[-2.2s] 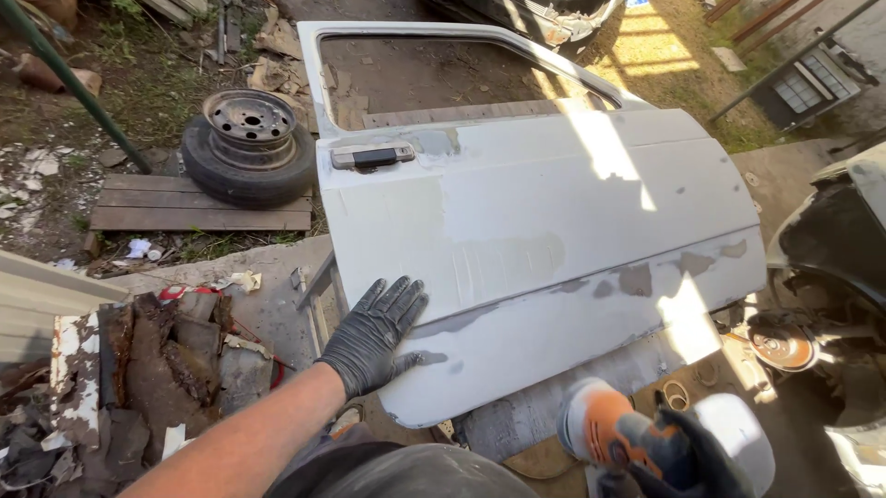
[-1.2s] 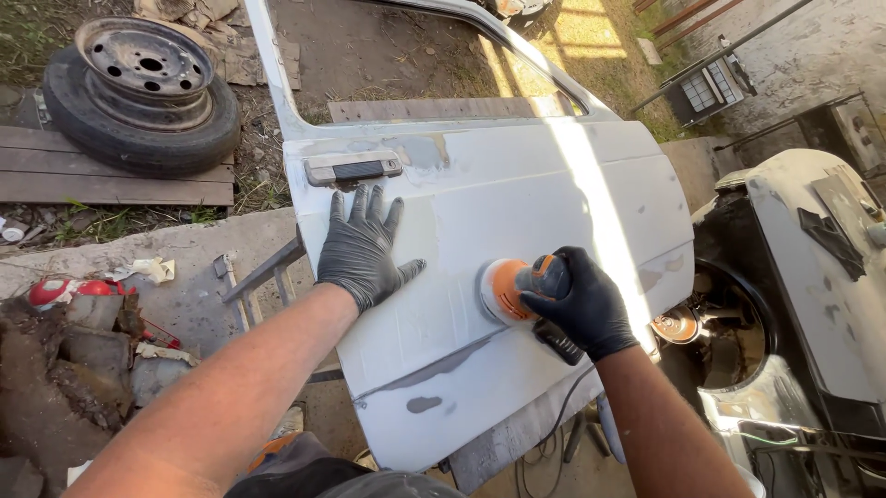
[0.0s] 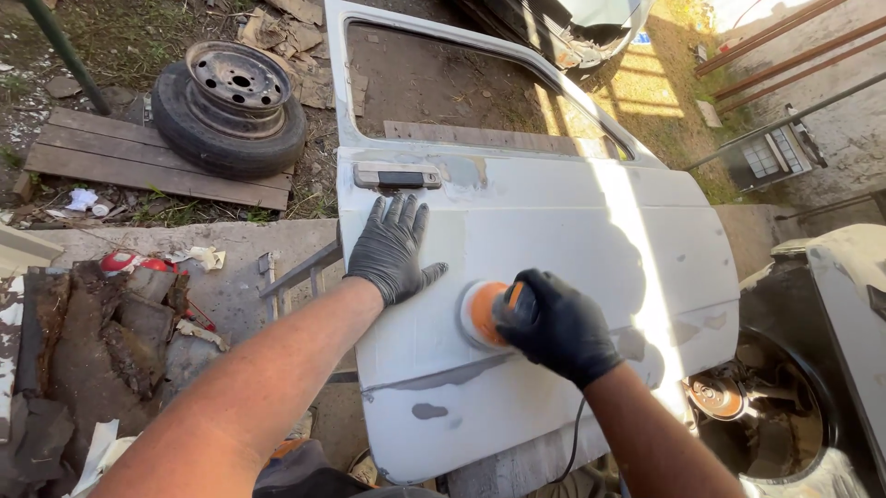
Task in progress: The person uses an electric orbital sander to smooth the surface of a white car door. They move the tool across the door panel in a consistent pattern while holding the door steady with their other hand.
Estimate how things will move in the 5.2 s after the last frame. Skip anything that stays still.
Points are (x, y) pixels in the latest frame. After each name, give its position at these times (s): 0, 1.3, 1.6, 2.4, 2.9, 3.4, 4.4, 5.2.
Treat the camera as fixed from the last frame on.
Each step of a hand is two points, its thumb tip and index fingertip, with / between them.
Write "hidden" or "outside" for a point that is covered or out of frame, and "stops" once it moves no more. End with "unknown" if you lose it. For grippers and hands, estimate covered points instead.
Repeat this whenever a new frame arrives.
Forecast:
orange and black orbital sander: (498, 313) (465, 225) (477, 218) (394, 213) (368, 219) (354, 231) (384, 206) (407, 215)
left hand: (442, 265)/(423, 210) (415, 262)/(374, 212) (402, 255)/(354, 210) (388, 274)/(337, 247) (378, 276)/(323, 247) (301, 305)/(312, 304) (395, 293)/(353, 265) (390, 290)/(358, 266)
right hand: (502, 334)/(517, 286) (461, 209)/(473, 157) (467, 202)/(481, 154) (389, 198)/(391, 152) (362, 213)/(358, 160) (347, 228)/(341, 172) (376, 194)/(385, 150) (400, 199)/(408, 157)

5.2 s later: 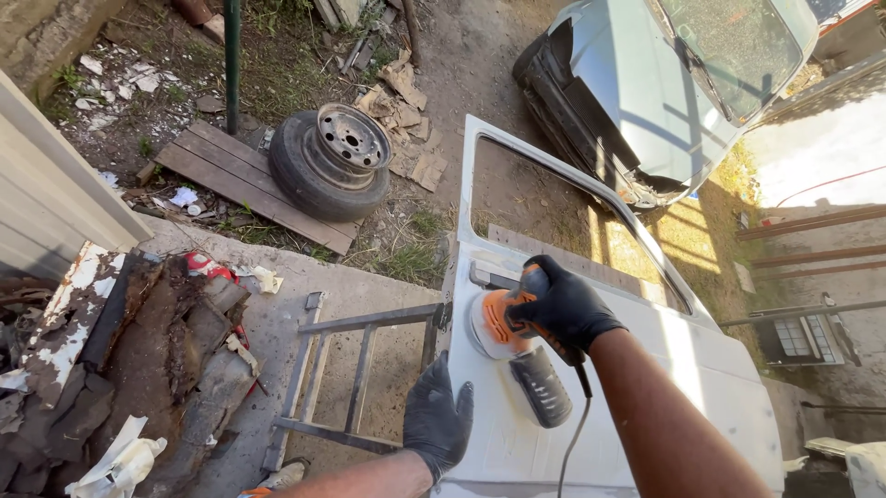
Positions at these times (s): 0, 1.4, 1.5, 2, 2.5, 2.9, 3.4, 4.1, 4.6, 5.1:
orange and black orbital sander: (514, 324) (481, 329) (490, 324) (513, 315) (528, 318) (510, 333) (494, 335) (534, 335) (521, 346) (506, 353)
left hand: (468, 382)/(442, 350) (479, 387)/(448, 356) (481, 388)/(435, 350) (520, 335)/(501, 279) (526, 322)/(527, 280) (508, 338)/(511, 285) (502, 346)/(502, 284) (526, 338)/(527, 291) (518, 352)/(528, 303) (506, 366)/(509, 308)
right hand: (513, 309)/(526, 273) (488, 324)/(492, 280) (492, 315)/(500, 276) (511, 274)/(510, 251) (577, 423)/(604, 404) (573, 420)/(605, 399) (572, 418)/(605, 397) (573, 419)/(606, 397) (566, 413)/(603, 393) (572, 418)/(606, 397)

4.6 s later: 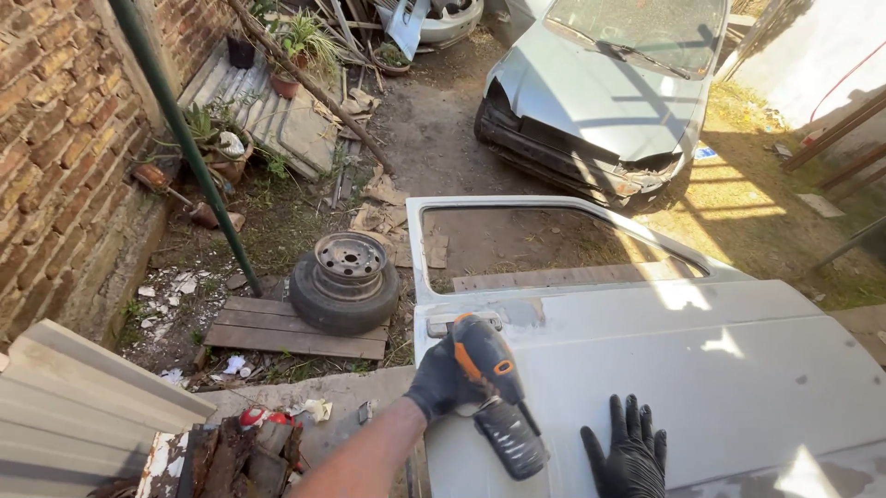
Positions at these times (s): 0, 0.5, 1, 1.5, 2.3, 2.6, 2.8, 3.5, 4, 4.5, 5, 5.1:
orange and black orbital sander: (489, 376) (480, 388) (453, 415) (435, 417) (474, 367) (513, 374) (440, 375) (496, 374) (526, 362) (440, 373) (552, 356) (513, 369)
left hand: (487, 383)/(482, 334) (482, 401)/(471, 346) (460, 419)/(459, 368) (445, 426)/(441, 371) (480, 381)/(469, 333) (512, 382)/(504, 328) (445, 385)/(440, 348) (496, 376)/(492, 336) (521, 349)/(526, 326) (445, 382)/(437, 347) (541, 353)/(548, 327) (512, 375)/(504, 334)
right hand: (587, 429)/(617, 394) (588, 431)/(618, 396) (588, 431)/(617, 396) (587, 432)/(616, 397) (587, 433)/(616, 398) (592, 436)/(620, 399) (587, 433)/(616, 398) (590, 432)/(619, 397) (592, 434)/(617, 398) (589, 433)/(617, 397) (599, 444)/(620, 396) (592, 432)/(619, 396)

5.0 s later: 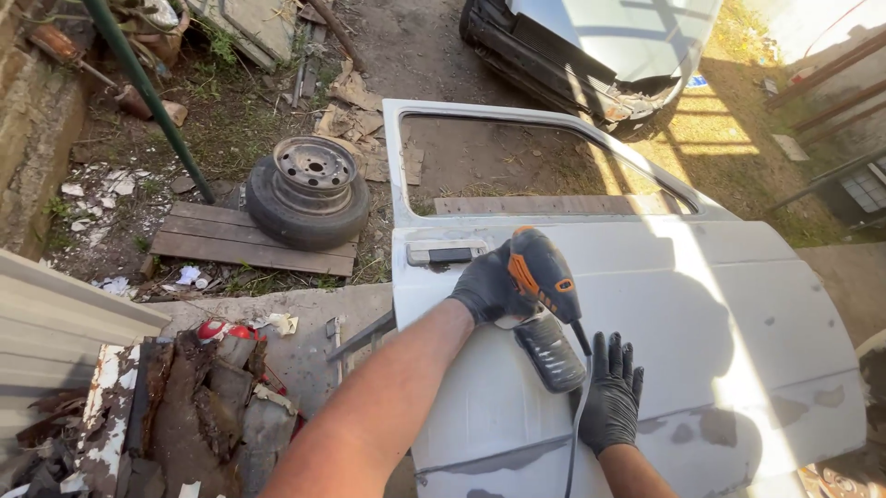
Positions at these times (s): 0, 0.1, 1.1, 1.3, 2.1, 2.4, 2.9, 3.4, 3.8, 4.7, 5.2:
orange and black orbital sander: (541, 293) (498, 305) (418, 342) (461, 319) (510, 317) (445, 300) (517, 319) (451, 305) (553, 335) (468, 333) (443, 322)
left hand: (530, 290)/(540, 263) (498, 311)/(492, 268) (430, 355)/(415, 291) (458, 332)/(450, 281) (485, 291)/(489, 260) (446, 312)/(443, 270) (506, 319)/(516, 288) (447, 310)/(438, 258) (538, 333)/(535, 293) (453, 377)/(416, 317) (422, 453)/(397, 456)
right hand: (574, 380)/(602, 336) (570, 369)/(601, 335) (567, 370)/(600, 336) (568, 370)/(600, 336) (568, 372)/(600, 338) (566, 371)/(599, 337) (572, 375)/(599, 338) (566, 372)/(600, 338) (579, 383)/(604, 343) (455, 314)/(468, 262) (440, 296)/(438, 268)

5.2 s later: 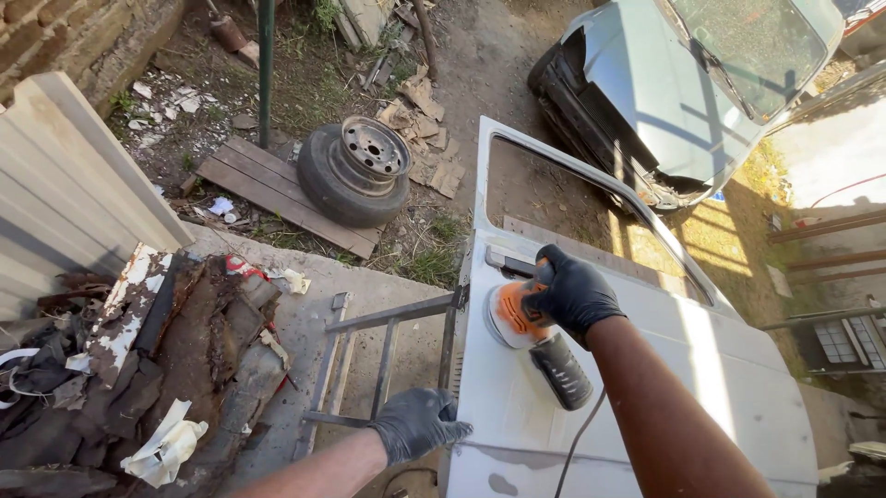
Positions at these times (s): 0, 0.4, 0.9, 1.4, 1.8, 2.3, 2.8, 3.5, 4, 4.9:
orange and black orbital sander: (526, 318) (525, 311) (492, 331) (508, 297) (539, 308) (501, 300) (524, 303) (522, 313) (516, 323) (504, 363)
left hand: (470, 427)/(444, 424) (467, 418)/(447, 420) (465, 422)/(455, 407) (465, 422)/(453, 411) (462, 421)/(452, 410) (465, 425)/(449, 412) (464, 421)/(452, 399) (457, 418)/(437, 403) (460, 413)/(438, 410) (327, 409)/(300, 406)
right hand: (531, 295)/(535, 271) (528, 294)/(533, 266) (505, 310)/(505, 273) (505, 287)/(520, 255) (542, 286)/(548, 267) (511, 277)/(516, 248) (528, 288)/(532, 263) (526, 286)/(517, 263) (505, 284)/(510, 263) (501, 366)/(524, 317)

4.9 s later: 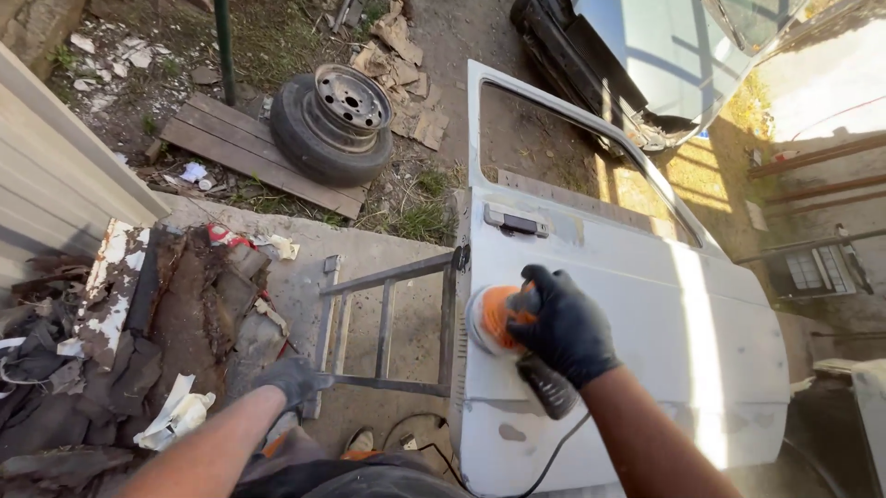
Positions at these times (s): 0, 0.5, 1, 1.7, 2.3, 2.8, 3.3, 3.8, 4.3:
orange and black orbital sander: (509, 325) (510, 329) (530, 334) (480, 393) (500, 419) (539, 403) (579, 408) (608, 422) (594, 414)
left hand: (333, 379)/(306, 378) (202, 445)/(179, 449) (220, 423)/(199, 446) (236, 433)/(218, 437) (224, 449)/(201, 444) outside unknown
right hand: (507, 328)/(526, 278) (510, 334)/(529, 286) (529, 330)/(551, 285) (487, 401)/(502, 359) (503, 429)/(520, 370) (539, 414)/(556, 357) (588, 407)/(600, 351) (612, 410)/(634, 378) (595, 403)/(627, 371)

